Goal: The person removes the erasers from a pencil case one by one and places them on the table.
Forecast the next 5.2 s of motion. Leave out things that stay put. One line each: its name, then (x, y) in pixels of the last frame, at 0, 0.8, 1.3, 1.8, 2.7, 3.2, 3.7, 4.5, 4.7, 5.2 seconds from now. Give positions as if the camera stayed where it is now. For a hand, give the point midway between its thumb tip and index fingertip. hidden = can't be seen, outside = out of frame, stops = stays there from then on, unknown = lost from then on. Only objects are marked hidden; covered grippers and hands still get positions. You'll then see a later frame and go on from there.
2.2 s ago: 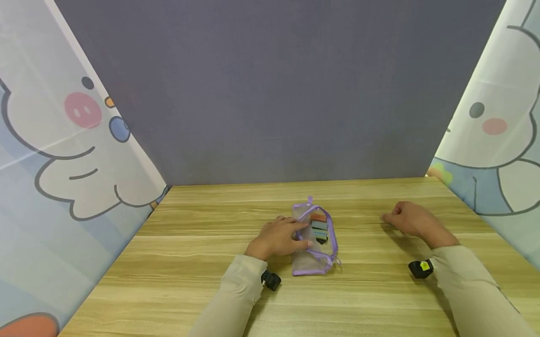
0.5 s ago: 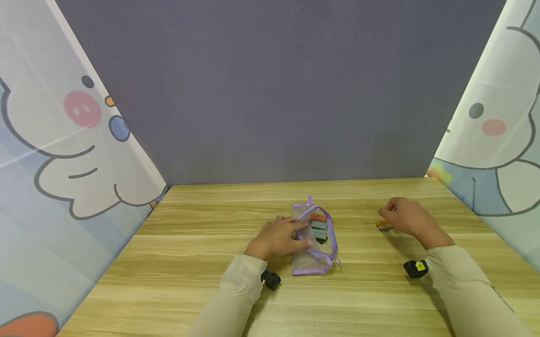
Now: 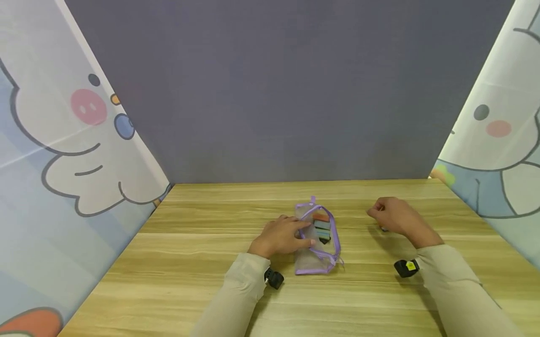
right hand: (374, 216) (355, 211) (348, 210) (342, 216) (331, 222) (329, 227) (327, 232) (325, 240) (325, 240) (329, 238)

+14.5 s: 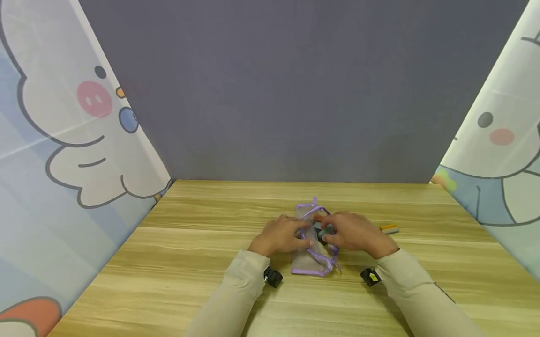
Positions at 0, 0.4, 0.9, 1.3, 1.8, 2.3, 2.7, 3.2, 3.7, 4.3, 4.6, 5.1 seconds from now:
gray-green eraser: (327, 232) (327, 230) (330, 228) (333, 228) (340, 227) (346, 224) (351, 222) (354, 220) (357, 218) (362, 217) (364, 216) (368, 215)
right hand: (321, 238) (321, 234) (327, 235) (331, 234) (338, 233) (346, 230) (351, 228) (355, 226) (357, 223) (361, 222) (364, 220) (368, 221)

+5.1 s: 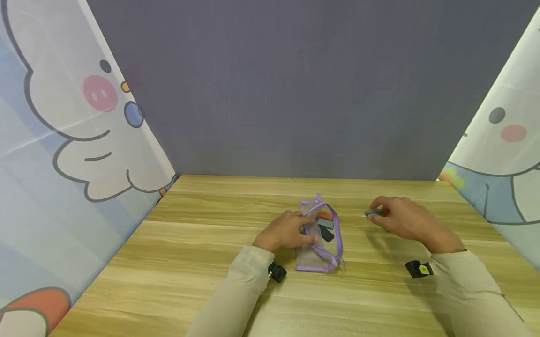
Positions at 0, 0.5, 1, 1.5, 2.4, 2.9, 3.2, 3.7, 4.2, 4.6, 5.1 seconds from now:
gray-green eraser: (373, 213) (378, 213) (379, 213) (378, 214) (374, 221) (373, 223) stops
right hand: (373, 218) (378, 217) (378, 217) (378, 217) (378, 225) (379, 227) (378, 227) (379, 227) (380, 226) (383, 225) (380, 220)

